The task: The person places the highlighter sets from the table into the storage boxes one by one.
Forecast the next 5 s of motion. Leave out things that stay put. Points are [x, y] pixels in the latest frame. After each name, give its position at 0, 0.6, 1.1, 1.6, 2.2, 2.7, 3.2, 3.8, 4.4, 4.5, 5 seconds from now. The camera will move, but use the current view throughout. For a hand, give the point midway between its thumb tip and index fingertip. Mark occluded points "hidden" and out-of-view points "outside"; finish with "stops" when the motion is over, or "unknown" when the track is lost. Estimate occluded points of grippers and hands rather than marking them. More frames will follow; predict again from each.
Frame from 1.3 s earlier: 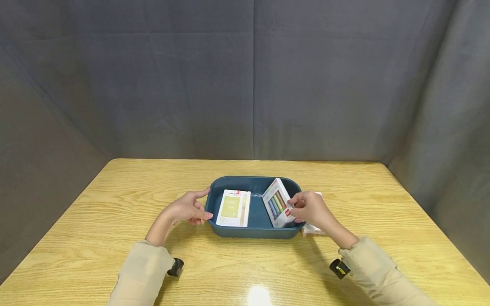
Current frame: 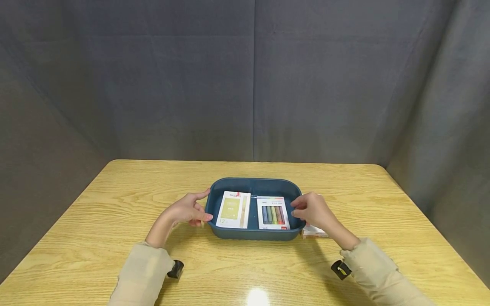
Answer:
white highlighter box with orange panel: [313, 229] [313, 229] [313, 229] [313, 229] [313, 229] [313, 229] [313, 229] [313, 229] [318, 213] stops
right hand: [290, 206] [296, 202] [311, 200] [323, 202] [329, 206] [324, 209] [321, 210] [318, 213] [320, 213] [321, 213] [324, 217]

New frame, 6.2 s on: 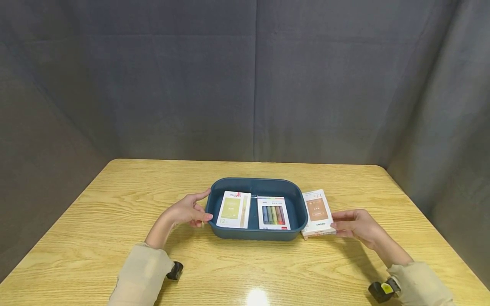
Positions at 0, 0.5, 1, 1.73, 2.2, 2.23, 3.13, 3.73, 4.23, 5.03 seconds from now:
white highlighter box with orange panel: [317, 212] [318, 211] [321, 206] [328, 190] [317, 190] [316, 190] [296, 190] [286, 193] [279, 200] [276, 204]
right hand: [326, 218] [327, 218] [335, 212] [343, 200] unknown

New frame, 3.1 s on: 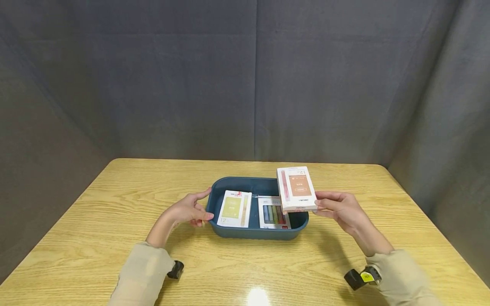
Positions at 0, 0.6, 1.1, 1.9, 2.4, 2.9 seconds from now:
white highlighter box with orange panel: [296, 189] [286, 193] [279, 199] [276, 203] [276, 203] [276, 208]
right hand: [311, 195] [302, 198] [294, 202] [289, 206] [290, 207] [292, 210]

